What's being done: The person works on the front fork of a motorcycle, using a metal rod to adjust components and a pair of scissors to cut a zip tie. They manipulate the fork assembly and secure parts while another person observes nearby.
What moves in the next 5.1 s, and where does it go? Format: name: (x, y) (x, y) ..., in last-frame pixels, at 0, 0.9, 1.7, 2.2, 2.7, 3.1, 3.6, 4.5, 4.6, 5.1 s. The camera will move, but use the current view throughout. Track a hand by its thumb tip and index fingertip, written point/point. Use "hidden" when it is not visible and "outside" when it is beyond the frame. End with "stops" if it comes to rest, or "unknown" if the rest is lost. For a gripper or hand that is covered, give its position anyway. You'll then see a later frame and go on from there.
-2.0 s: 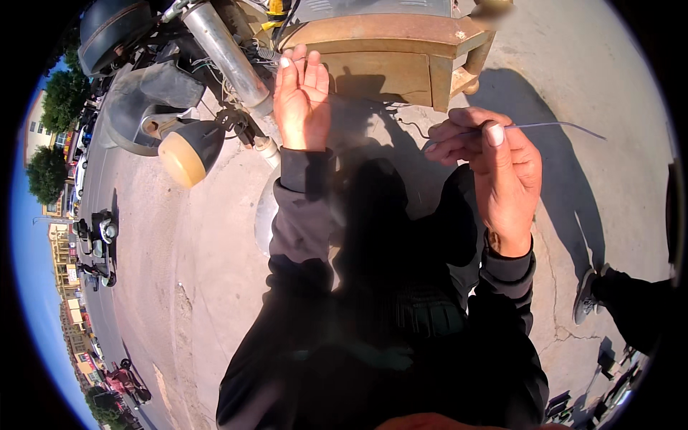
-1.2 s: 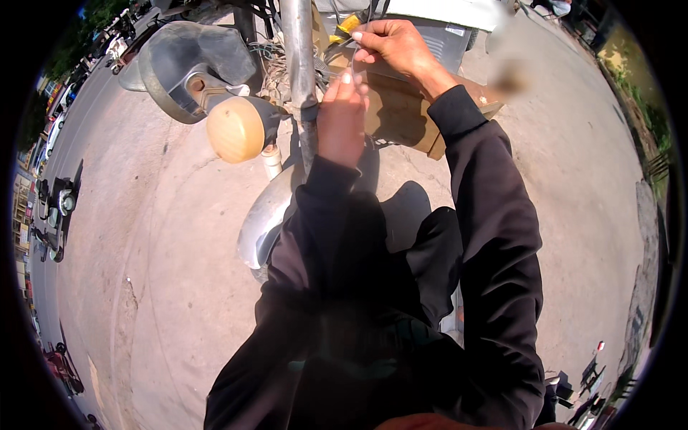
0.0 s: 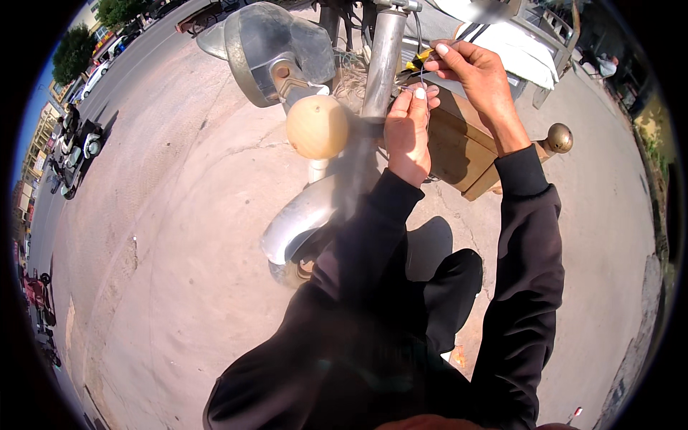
thin purple-gray wire: (420, 67) (417, 82) (425, 149) (426, 151) (445, 94) (444, 96) (438, 97) hidden hidden hidden
left hand: (420, 92)/(428, 87) (411, 105)/(415, 105) (401, 103)/(408, 107) (410, 109)/(417, 113) (412, 117)/(416, 125) (423, 115)/(423, 116) (421, 113)/(424, 117) (483, 152)/(479, 151) (481, 150)/(478, 149) (481, 146)/(476, 142)
right hand: (440, 46)/(430, 47) (421, 50)/(423, 59) (500, 110)/(502, 103) (483, 118)/(489, 117) (485, 118)/(490, 115) (484, 116)/(493, 114) (480, 116)/(493, 116) (468, 132)/(481, 133) (466, 129)/(478, 130) (457, 113)/(471, 113)

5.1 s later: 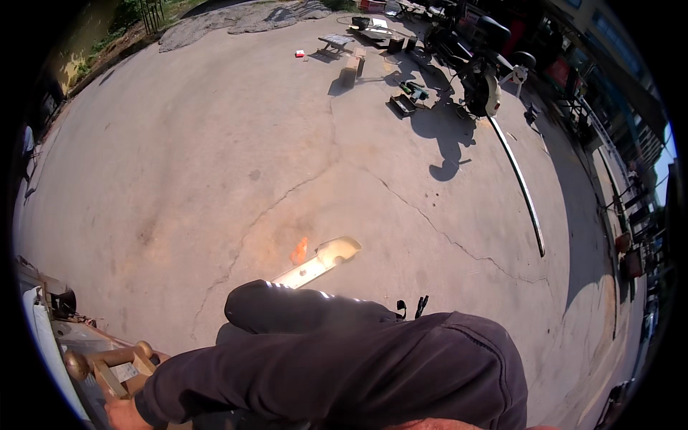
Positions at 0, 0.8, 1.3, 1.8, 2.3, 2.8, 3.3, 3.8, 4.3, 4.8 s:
thin purple-gray wire: hidden hidden hidden outside outside outside outside (175, 422) hidden hidden
left hand: (143, 424)/(142, 421) (134, 410)/(134, 406) outside/(141, 429) outside outside outside outside outside outside unknown
right hand: outside/(126, 423) (176, 353)/(153, 330) (351, 132)/(367, 121) (404, 106)/(408, 101) (340, 98)/(350, 93) (264, 175)/(265, 161) (200, 412)/(180, 393) (200, 429)/(211, 429) outside outside

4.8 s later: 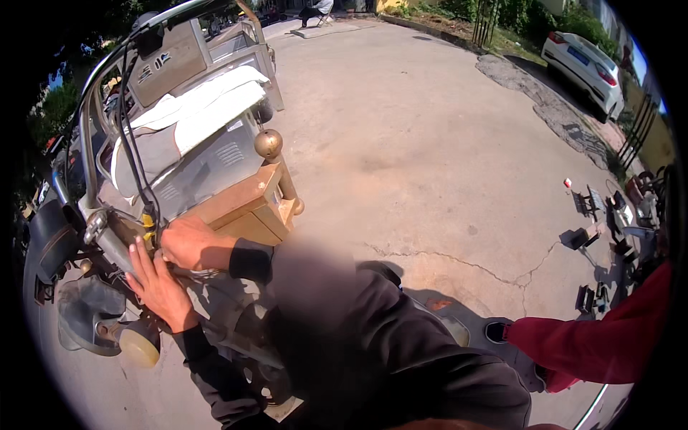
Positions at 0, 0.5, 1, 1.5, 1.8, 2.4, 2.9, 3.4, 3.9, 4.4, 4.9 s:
large metal scissors: hidden (562, 167) (503, 197) (281, 256) (207, 266) (184, 264) (183, 263) (197, 255) (175, 268) stops
left hand: (156, 269)/(148, 254) (147, 269)/(143, 246) (159, 265)/(156, 256) (162, 264)/(160, 256) (165, 267)/(162, 257) (166, 269)/(163, 257) (162, 269)/(160, 255) (156, 271)/(156, 263) stops
right hand: (164, 261)/(172, 254) (271, 285)/(262, 265) (532, 195)/(510, 166) (288, 291)/(284, 271) (214, 292)/(205, 273) (198, 279)/(197, 255) (195, 283)/(202, 269) (198, 276)/(207, 262) (190, 286)/(193, 268) (187, 290)/(193, 274) (187, 289)/(189, 272)

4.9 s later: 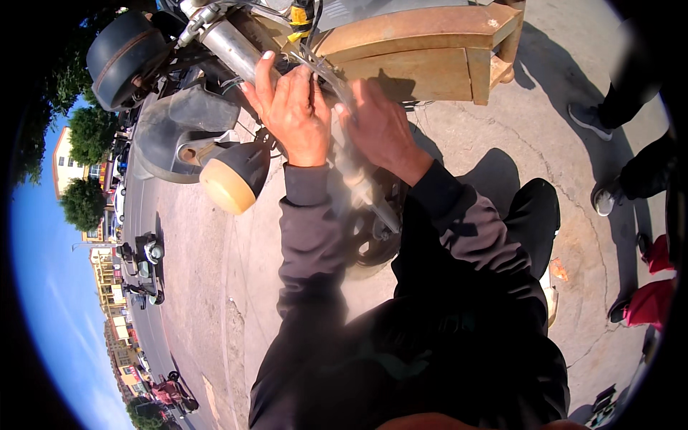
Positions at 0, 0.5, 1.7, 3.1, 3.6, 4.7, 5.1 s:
thin purple-gray wire: hidden hidden hidden hidden hidden (328, 57) (469, 105)
large metal scissors: (333, 82) (341, 92) (348, 90) (528, 188) (500, 162) (436, 104) (511, 135)
left hand: (311, 79)/(312, 69) (317, 76)/(317, 68) (318, 74)/(321, 67) (454, 193)/(452, 190) (492, 192)/(490, 191) (342, 87)/(353, 79) (413, 146)/(425, 133)
right hand: (343, 111)/(353, 90) (339, 125)/(346, 113) (351, 122)/(347, 114) (527, 213)/(523, 198) (496, 178)/(498, 169) (431, 134)/(427, 115) (500, 166)/(508, 149)

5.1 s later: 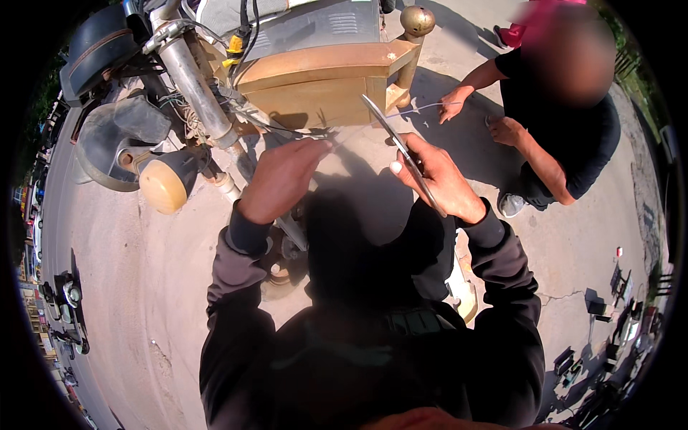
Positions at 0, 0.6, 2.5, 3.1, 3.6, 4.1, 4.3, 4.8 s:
thin purple-gray wire: (363, 123) (401, 177) (366, 177) (377, 178) (378, 163) (244, 120) (239, 130) (246, 116)
large metal scissors: (398, 143) (456, 187) (383, 184) (388, 196) (407, 200) hidden hidden hidden
left hand: (315, 159)/(325, 148) (382, 170)/(393, 163) (362, 177)/(363, 178) (370, 174)/(375, 177) (367, 168)/(371, 171) (251, 137)/(256, 127) (243, 143)/(244, 133) (247, 130)/(245, 121)
right hand: (389, 167)/(396, 155) (439, 204)/(446, 203) (392, 209)/(397, 188) (383, 216)/(383, 204) (411, 226)/(402, 214) (447, 249)/(449, 246) (419, 166)/(419, 153) (254, 97)/(247, 89)

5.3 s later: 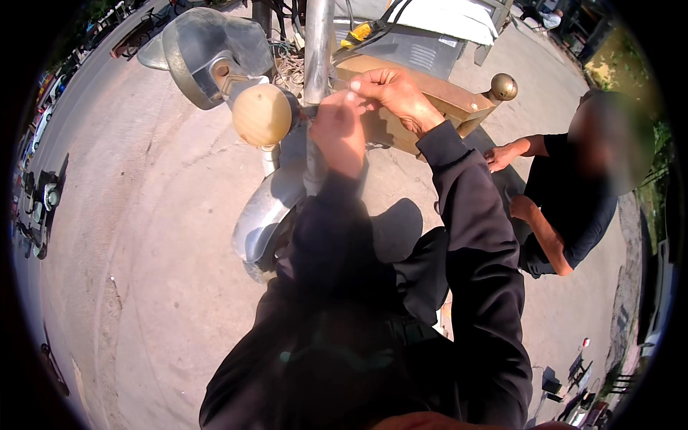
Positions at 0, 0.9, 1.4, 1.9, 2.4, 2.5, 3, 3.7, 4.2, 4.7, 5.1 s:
left hand: (348, 100)/(348, 91) (342, 84)/(354, 77) (340, 92)/(354, 84) (342, 97)/(349, 85) (354, 98)/(349, 85) (353, 97)/(348, 84) (352, 95)/(354, 84) (353, 95)/(354, 84) (355, 97)/(352, 84) stops
right hand: (353, 83)/(349, 88) (354, 78)/(350, 87) (353, 85)/(354, 92) (356, 95)/(357, 90) (356, 84)/(359, 89) (356, 83)/(362, 91) (358, 78)/(361, 95) (353, 88)/(358, 96) (363, 87)/(367, 83) (360, 88)/(361, 83) (369, 92)/(362, 77)

